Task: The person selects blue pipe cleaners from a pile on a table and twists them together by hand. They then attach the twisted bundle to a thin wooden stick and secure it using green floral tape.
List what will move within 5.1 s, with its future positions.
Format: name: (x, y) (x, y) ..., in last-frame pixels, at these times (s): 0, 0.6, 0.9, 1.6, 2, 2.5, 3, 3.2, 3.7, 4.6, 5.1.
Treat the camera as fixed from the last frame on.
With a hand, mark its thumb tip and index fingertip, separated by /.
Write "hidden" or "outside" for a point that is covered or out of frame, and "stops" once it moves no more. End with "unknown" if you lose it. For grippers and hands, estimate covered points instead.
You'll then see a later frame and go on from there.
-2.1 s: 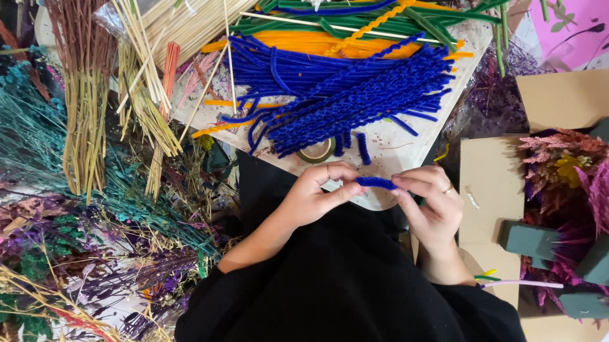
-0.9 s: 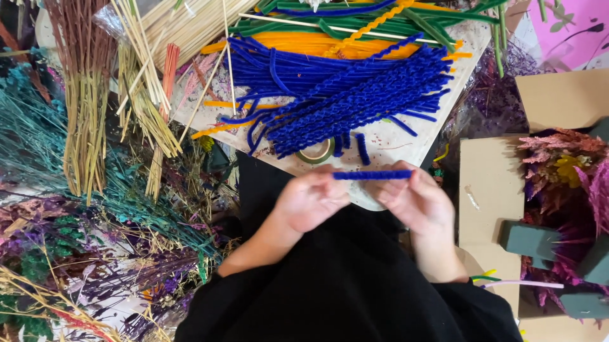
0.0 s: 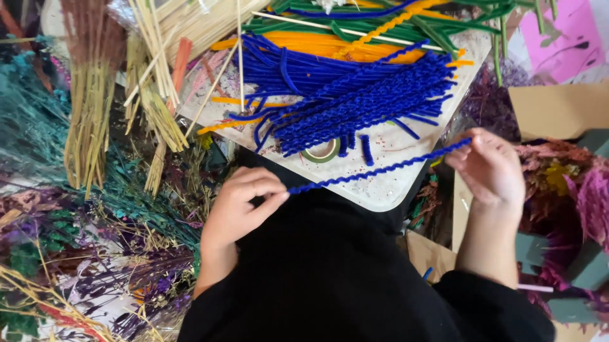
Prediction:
coiled blue pipe cleaner: (381, 171) (380, 104) (377, 108) hidden hidden hidden hidden hidden hidden hidden hidden
coiled blue pipe cleaner: (366, 150) (366, 150) (366, 150) (376, 159) (378, 188) (376, 190) (374, 190) (373, 192) (369, 186) (383, 119) (377, 133)
left hand: (287, 196)/(284, 196) (288, 135)/(285, 127) (285, 138)/(269, 119) (333, 164)/(332, 155) (360, 192)/(359, 183) (352, 186)/(352, 191) (352, 190)/(352, 195) (351, 190)/(350, 194) (326, 188)/(328, 184) (283, 149)/(284, 143) (257, 148)/(258, 137)
right hand: (476, 139)/(468, 137) (485, 66)/(486, 65) (490, 75)/(503, 64) (371, 165)/(383, 165) (380, 186)/(385, 182) (379, 194)/(390, 181) (390, 184)/(388, 184) (385, 197)/(386, 201) (408, 182)/(407, 193) (495, 82)/(485, 85) (414, 143)/(414, 140)

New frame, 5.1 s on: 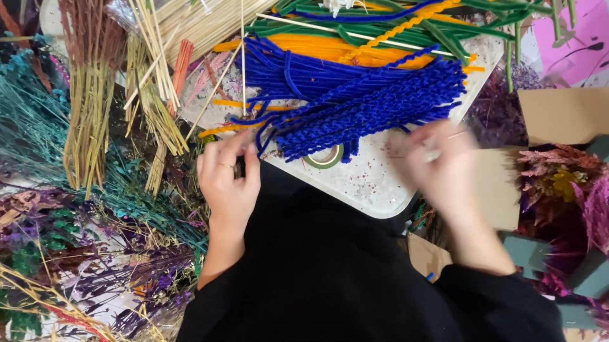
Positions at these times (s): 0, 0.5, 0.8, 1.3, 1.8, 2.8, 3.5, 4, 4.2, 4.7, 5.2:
coiled blue pipe cleaner: (355, 146) (351, 145) (356, 153) (372, 200) (366, 188) (361, 182) (385, 159) (373, 108) (372, 111) hidden hidden
coiled blue pipe cleaner: (346, 152) (346, 152) (346, 152) (346, 152) (346, 152) (346, 152) (346, 152) (346, 152) (346, 152) (347, 155) (359, 151)
left hand: (250, 143)/(250, 132) (271, 152)/(273, 145) (279, 157)/(282, 149) (350, 196)/(357, 180) (348, 190)/(350, 185) (318, 184)/(325, 176) (274, 192)/(268, 193) (276, 141)/(271, 137) (280, 143)/(266, 133) (272, 153)/(269, 151) (271, 155)/(272, 157)
right hand: (411, 139)/(410, 136) (345, 151)/(360, 150) (363, 164)/(369, 167) (390, 203)/(388, 207) (384, 194)/(377, 187) (410, 178)/(413, 188) (506, 126)/(497, 141) (490, 75)/(478, 76) (495, 72)/(498, 71) (340, 164)/(358, 156) (364, 160)/(373, 160)

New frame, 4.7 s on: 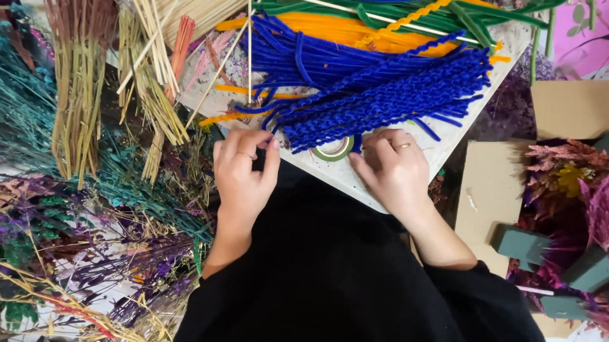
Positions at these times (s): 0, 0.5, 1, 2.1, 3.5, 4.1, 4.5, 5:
coiled blue pipe cleaner: (358, 143) (370, 139) (378, 140) (390, 192) (387, 169) (401, 120) (391, 88) (401, 84)
left hand: (276, 137)/(273, 136) (276, 139)/(277, 142) (280, 141)/(281, 145) (367, 192)/(371, 189) (301, 175)/(310, 173) (279, 164)/(277, 165) (280, 118)/(277, 115) (319, 100)/(321, 77)
right hand: (348, 151)/(367, 143) (372, 148)/(382, 148) (378, 152)/(382, 153) (412, 200)/(399, 199) (466, 164)/(467, 165) (518, 96)/(524, 93) (507, 62)/(511, 59) (529, 81)/(537, 67)

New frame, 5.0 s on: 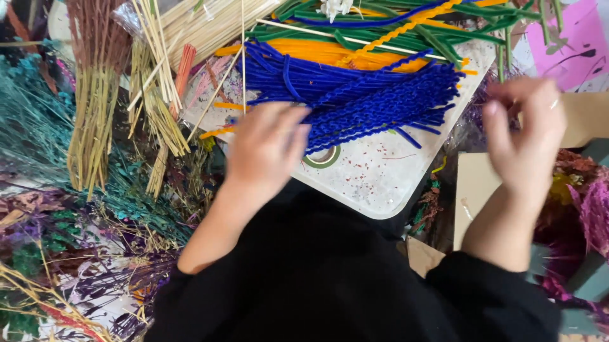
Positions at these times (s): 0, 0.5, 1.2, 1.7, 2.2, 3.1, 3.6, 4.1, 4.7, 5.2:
bundle of wavy blue pipe cleaners: hidden (366, 100) (426, 146) (416, 139) (395, 139) (389, 142) (392, 140) (391, 143) (394, 144) (408, 147)
left hand: (303, 127)/(303, 108) (358, 105)/(352, 99) (418, 172)/(419, 158) (390, 150)/(395, 134) (387, 147)/(389, 129) (386, 143)/(386, 132) (391, 145)/(388, 134) (394, 154)/(388, 145) (394, 157)/(392, 148) (404, 154)/(403, 144)
right hand: (491, 102)/(495, 90) (477, 188)/(482, 171) (436, 156)/(425, 142) (454, 141)/(446, 140) (399, 152)/(399, 151) (389, 150)/(396, 149) (389, 150)/(396, 147) (400, 149)/(403, 138) (396, 136)/(402, 137) (433, 161)/(439, 164)

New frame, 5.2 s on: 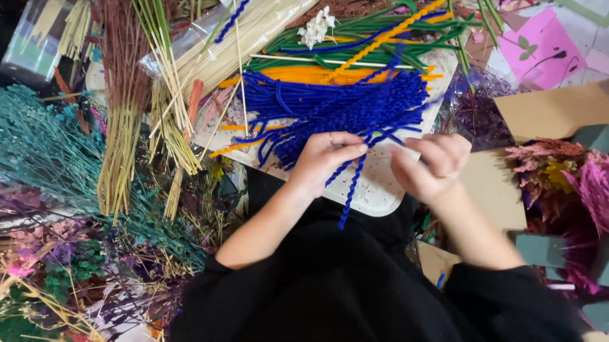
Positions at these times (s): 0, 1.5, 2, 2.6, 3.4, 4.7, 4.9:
bundle of wavy blue pipe cleaners: (367, 144) (364, 169) (342, 195) (340, 195) (329, 194) (328, 181) (325, 183)
left hand: (364, 150)/(364, 144) (346, 171)/(347, 181) (310, 197)/(327, 192) (318, 196)/(334, 192) (330, 192)/(327, 187) (327, 177)/(321, 182) (327, 183)/(326, 169)
right hand: (385, 150)/(389, 151) (368, 170)/(370, 165) (353, 202)/(344, 210) (344, 204)/(351, 191) (328, 199)/(328, 202) (326, 183)/(330, 179) (322, 188)/(330, 185)

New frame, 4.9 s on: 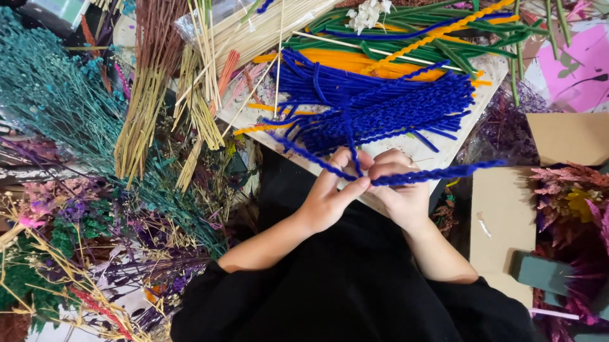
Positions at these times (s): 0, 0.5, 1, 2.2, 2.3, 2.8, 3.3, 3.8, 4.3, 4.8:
bundle of wavy blue pipe cleaners: (366, 179) (357, 172) (358, 160) (337, 164) (337, 164) (364, 180) (394, 176) (396, 195) (407, 192) (409, 196)
left hand: (370, 179)/(371, 165) (350, 154)/(360, 167) (386, 174)/(366, 140) (322, 129)/(338, 160) (312, 123)/(330, 156) (217, 119)/(240, 126) (394, 182)/(399, 179) (405, 186)/(403, 195) (402, 191)/(406, 206) (404, 193)/(407, 208)
right hand: (362, 184)/(369, 181) (351, 190)/(357, 190) (361, 176)/(363, 171) (357, 190)/(361, 187) (357, 193)/(361, 190) (400, 188)/(402, 183) (404, 175)/(405, 165) (422, 182)/(409, 176) (424, 187)/(410, 181) (430, 188)/(413, 189)

